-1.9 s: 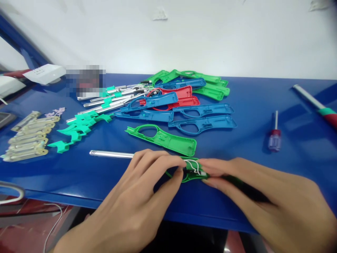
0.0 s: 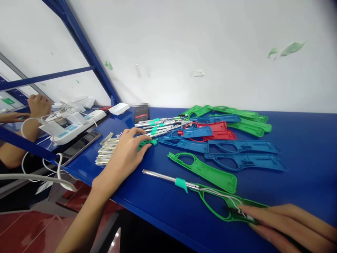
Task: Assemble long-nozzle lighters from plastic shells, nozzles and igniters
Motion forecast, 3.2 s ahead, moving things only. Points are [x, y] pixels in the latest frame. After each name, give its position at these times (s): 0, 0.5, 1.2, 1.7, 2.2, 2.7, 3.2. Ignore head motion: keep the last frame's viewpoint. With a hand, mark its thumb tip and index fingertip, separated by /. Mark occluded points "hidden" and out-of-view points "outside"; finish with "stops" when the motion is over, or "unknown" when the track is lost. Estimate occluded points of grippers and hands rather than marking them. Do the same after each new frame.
teal plastic trigger: [151, 143] [169, 148] [223, 201] [224, 203] [227, 205] stops
left hand: [149, 143]/[151, 141] [160, 146]/[165, 145] [205, 192]/[222, 196] [205, 193]/[222, 198] [208, 194]/[223, 201] [201, 188]/[221, 198] [211, 190]/[221, 197]

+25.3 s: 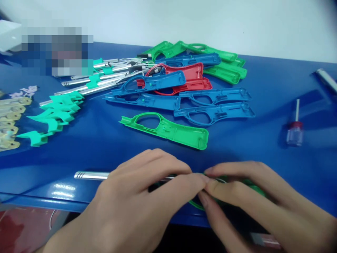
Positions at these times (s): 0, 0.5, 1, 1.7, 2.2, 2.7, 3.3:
green lighter shell with metal nozzle and wired igniter: [206, 194] [222, 192] [225, 194] [227, 197] [230, 198] [226, 196] [241, 198]
teal plastic trigger: hidden [212, 191] [215, 193] [224, 197] [227, 199] [234, 200] [244, 200]
left hand: [177, 179]/[201, 190] [181, 177]/[202, 189] [194, 186]/[203, 195] [208, 186]/[205, 198] [224, 200]/[210, 201] unknown

